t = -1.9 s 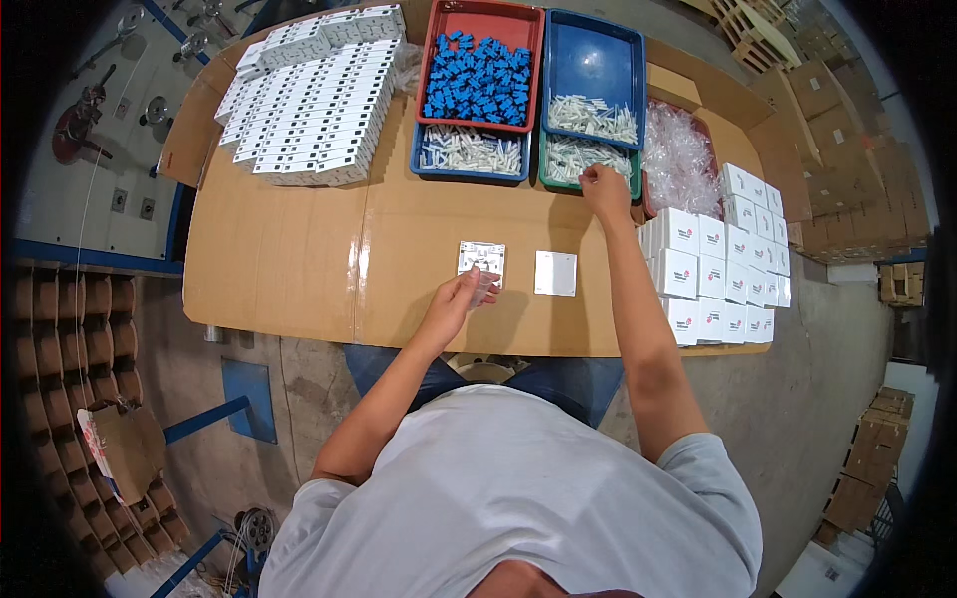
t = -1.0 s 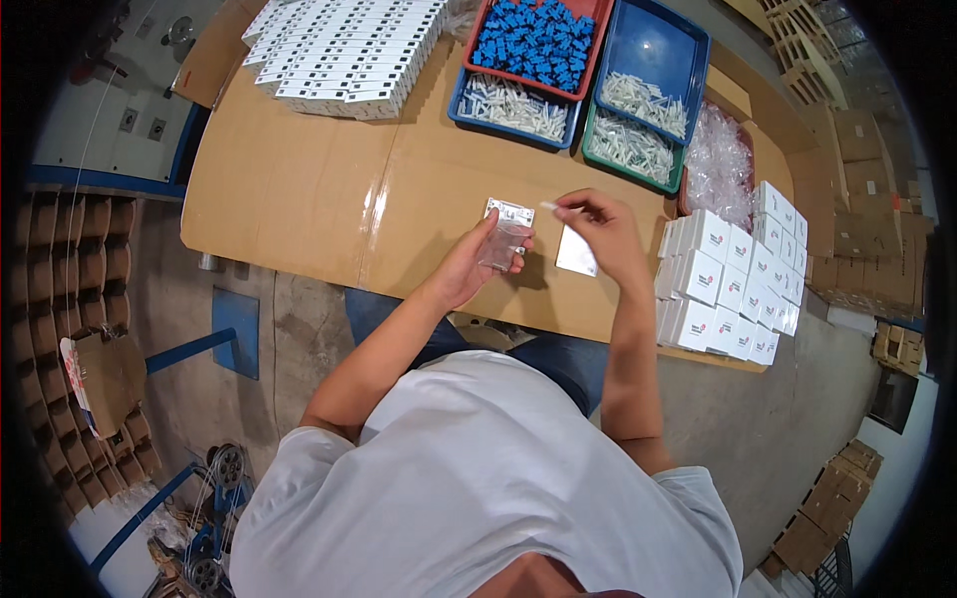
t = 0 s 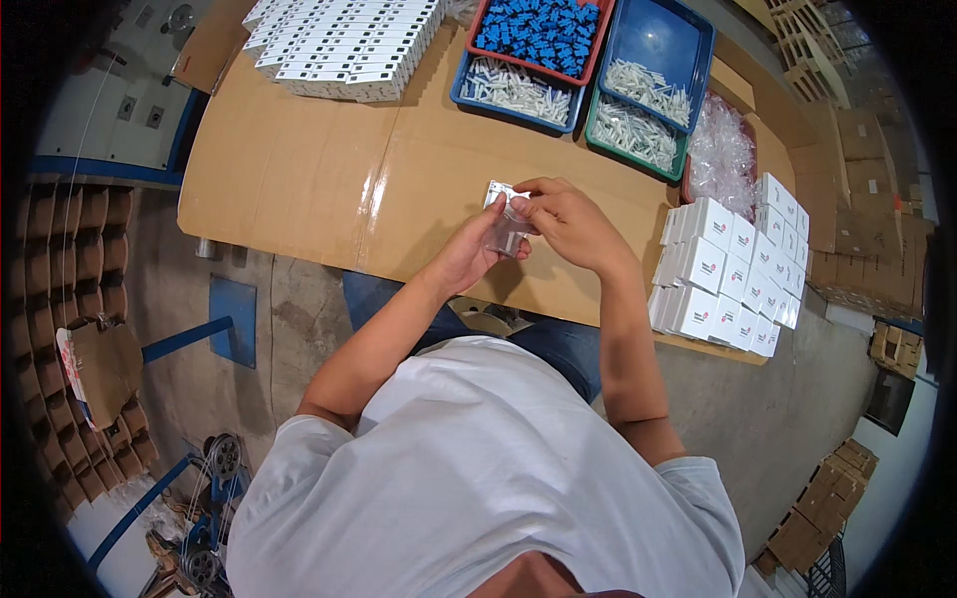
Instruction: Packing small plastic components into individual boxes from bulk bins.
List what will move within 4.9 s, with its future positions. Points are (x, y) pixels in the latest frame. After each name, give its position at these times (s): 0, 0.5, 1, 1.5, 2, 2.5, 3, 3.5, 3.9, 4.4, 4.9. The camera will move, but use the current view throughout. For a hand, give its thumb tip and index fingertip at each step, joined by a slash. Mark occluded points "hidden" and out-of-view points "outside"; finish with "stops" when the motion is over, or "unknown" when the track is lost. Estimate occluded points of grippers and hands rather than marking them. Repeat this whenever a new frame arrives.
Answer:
small clear plastic bag: (505, 233) (502, 238) (474, 248) (459, 255) (448, 253) (450, 250) (449, 249) (452, 216) (478, 207) (485, 218) (494, 220)
small white plastic piece: hidden hidden hidden hidden hidden hidden hidden (540, 83) (498, 156) (496, 181) hidden
left hand: (496, 194)/(528, 209) (495, 198)/(525, 212) (474, 207)/(494, 234) (459, 231)/(483, 243) (436, 212)/(467, 249) (436, 217)/(472, 253) (436, 210)/(469, 250) (427, 184)/(477, 202) (452, 169)/(508, 196) (463, 175)/(512, 204) (475, 181)/(521, 209)
right hand: (521, 204)/(518, 206) (503, 208)/(499, 233) (521, 169)/(520, 175) (515, 111)/(515, 110) (539, 103)/(532, 97) (520, 112)/(517, 103) (523, 110)/(521, 98) (538, 83)/(540, 80) (505, 147)/(499, 144) (500, 179)/(493, 188) (494, 186)/(484, 211)

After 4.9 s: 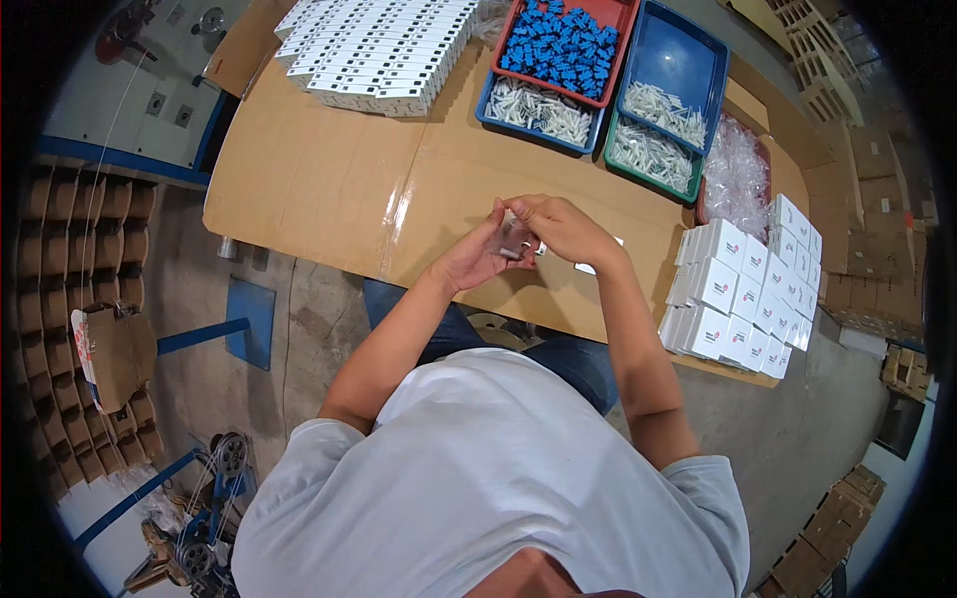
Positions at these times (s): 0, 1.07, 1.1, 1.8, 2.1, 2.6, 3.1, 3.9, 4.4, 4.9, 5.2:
small clear plastic bag: (511, 238) (491, 274) (492, 274) (502, 266) (505, 263) (504, 264) (500, 272) (494, 267) (491, 270) (509, 268) (516, 260)
small white plastic piece: hidden hidden hidden (525, 235) (516, 248) (505, 244) hidden hidden hidden hidden hidden
thin translucent plastic sleeve: hidden hidden hidden hidden hidden hidden hidden hidden (708, 134) (579, 208) (564, 218)
left hand: (494, 200)/(537, 228) (488, 233)/(516, 275) (488, 233)/(516, 275) (493, 229)/(529, 262) (497, 232)/(528, 259) (498, 232)/(527, 262) (496, 241)/(522, 238) (485, 232)/(515, 269) (482, 235)/(510, 272) (492, 230)/(535, 260) (496, 221)/(546, 254)
right hand: (512, 205)/(502, 228) (640, 167)/(644, 167) (640, 167)/(644, 167) (526, 236)/(523, 230) (522, 246)/(519, 241) (511, 238)/(513, 235) (493, 253)/(506, 267) (705, 137)/(706, 134) (716, 141)/(718, 141) (608, 209)/(604, 204) (564, 217)/(562, 205)

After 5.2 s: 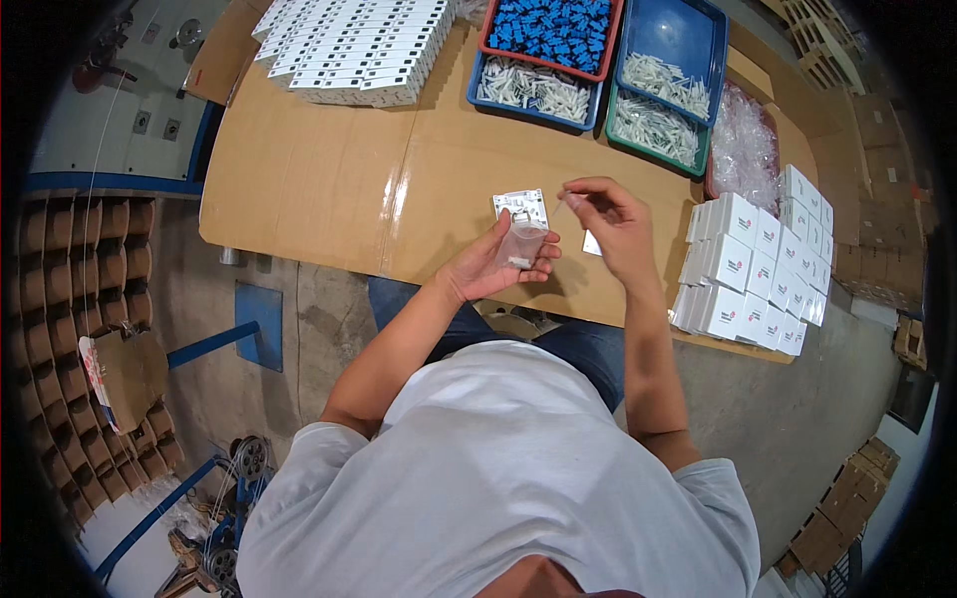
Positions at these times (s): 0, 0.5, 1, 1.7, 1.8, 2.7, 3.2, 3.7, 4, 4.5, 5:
small clear plastic bag: (522, 245) (520, 249) (529, 246) (547, 220) (544, 226) (545, 217) (544, 221) (544, 224) (543, 227) (531, 235) (529, 277)
thin translucent plastic sleeve: (570, 199) (519, 232) hidden hidden hidden hidden hidden hidden hidden hidden hidden
left hand: (499, 206)/(553, 237) (501, 204)/(547, 228) (521, 216)/(554, 224) (526, 212)/(544, 204) (528, 217)/(540, 209) (530, 203)/(533, 196) (527, 204)/(532, 199) (533, 210)/(534, 204) (535, 211)/(537, 207) (526, 210)/(530, 203) (519, 267)/(526, 272)
right hand: (570, 199)/(567, 186) (533, 235)/(525, 228) (537, 240)/(529, 240) (557, 227)/(553, 214) (558, 227)/(555, 214) (567, 208)/(565, 204) (556, 214)/(559, 206) (554, 215)/(556, 207) (548, 215)/(548, 210) (551, 217)/(548, 211) (542, 287)/(541, 275)

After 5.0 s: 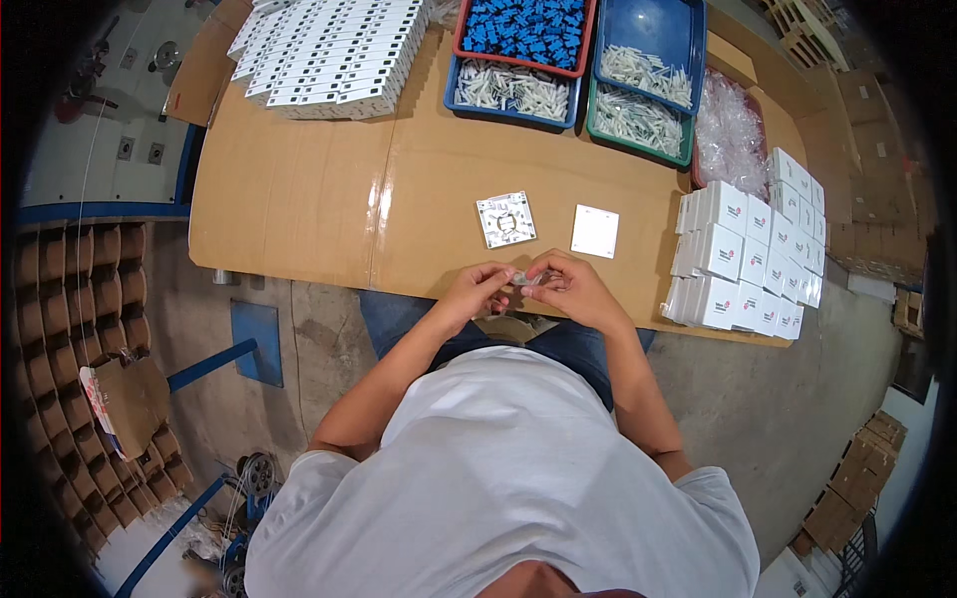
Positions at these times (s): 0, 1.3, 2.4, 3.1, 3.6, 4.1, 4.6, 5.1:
small clear plastic bag: (519, 281) (507, 225) (516, 220) (517, 218) (511, 217) (506, 221) stops
left hand: (508, 272)/(516, 276) (506, 228)/(498, 219) (510, 226)/(508, 219) (510, 227)/(507, 219) (504, 226)/(501, 219) (498, 232)/(495, 222) stops
right hand: (532, 291)/(530, 279) (524, 222)/(522, 215) (536, 223)/(532, 215) (532, 221)/(528, 216) (528, 218)/(524, 214) (525, 227)/(520, 223) (512, 220)/(517, 218) (518, 236)/(514, 229)

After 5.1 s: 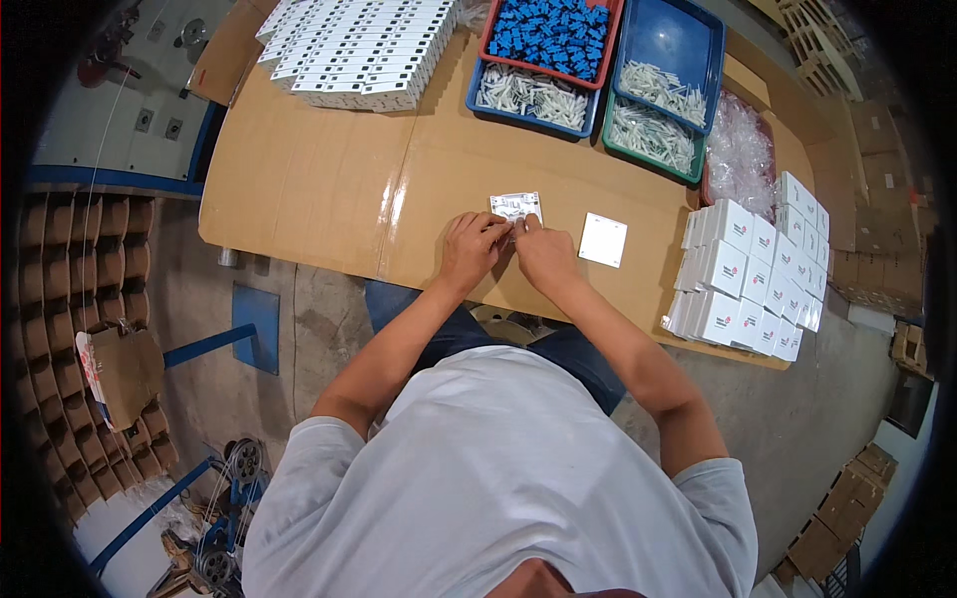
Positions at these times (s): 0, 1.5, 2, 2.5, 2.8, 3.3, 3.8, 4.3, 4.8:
small blue plastic connector: hidden hidden hidden hidden hidden outside (561, 30) (580, 54) (564, 182)
left hand: (504, 236)/(507, 227) (515, 250)/(498, 187) (524, 253)/(499, 188) (522, 253)/(499, 196) (523, 254)/(499, 197) (524, 255)/(503, 197) (522, 250)/(501, 194) (521, 256)/(500, 199) (523, 250)/(504, 191)
right hand: (527, 239)/(524, 232) (542, 242)/(535, 226) (593, 181)/(588, 173) (583, 28)/(589, 9) outside outside (582, 25)/(576, 24) (593, 49)/(586, 41) (569, 189)/(569, 177)

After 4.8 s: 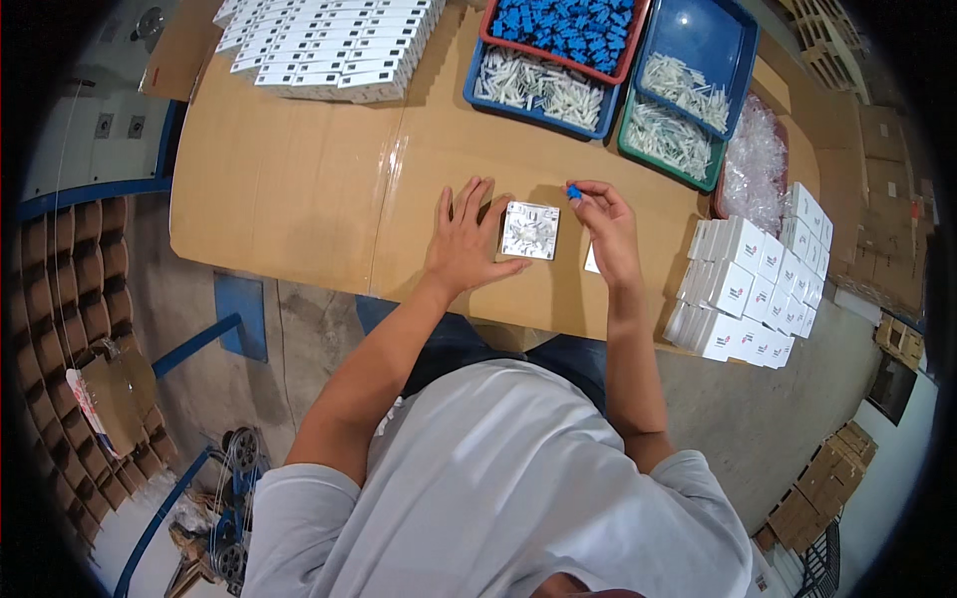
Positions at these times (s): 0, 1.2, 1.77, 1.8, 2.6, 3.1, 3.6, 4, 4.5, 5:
small clear plastic bag: (529, 232) (529, 232) (529, 232) (529, 232) (529, 232) (529, 232) (529, 232) (529, 232) (519, 230) (536, 270)
white square plastic box base: (529, 230) (529, 230) (529, 230) (529, 230) (529, 230) (529, 230) (529, 230) (529, 230) (519, 227) (536, 268)
white square lid: (597, 254) (597, 254) (597, 254) (597, 254) (597, 254) (597, 254) (597, 254) (609, 248) (612, 253) (640, 270)
small blue plastic connector: (574, 191) (516, 214) (516, 212) (516, 212) (516, 212) (516, 212) (513, 209) (513, 209) (505, 201) (565, 255)
right hand: (579, 200)/(579, 185) (520, 226)/(520, 213) (520, 225)/(518, 206) (520, 225)/(518, 206) (519, 224)/(516, 203) (522, 228)/(520, 199) (506, 239)/(514, 208) (604, 252)/(639, 232) (610, 257)/(633, 243) (656, 259)/(628, 233)

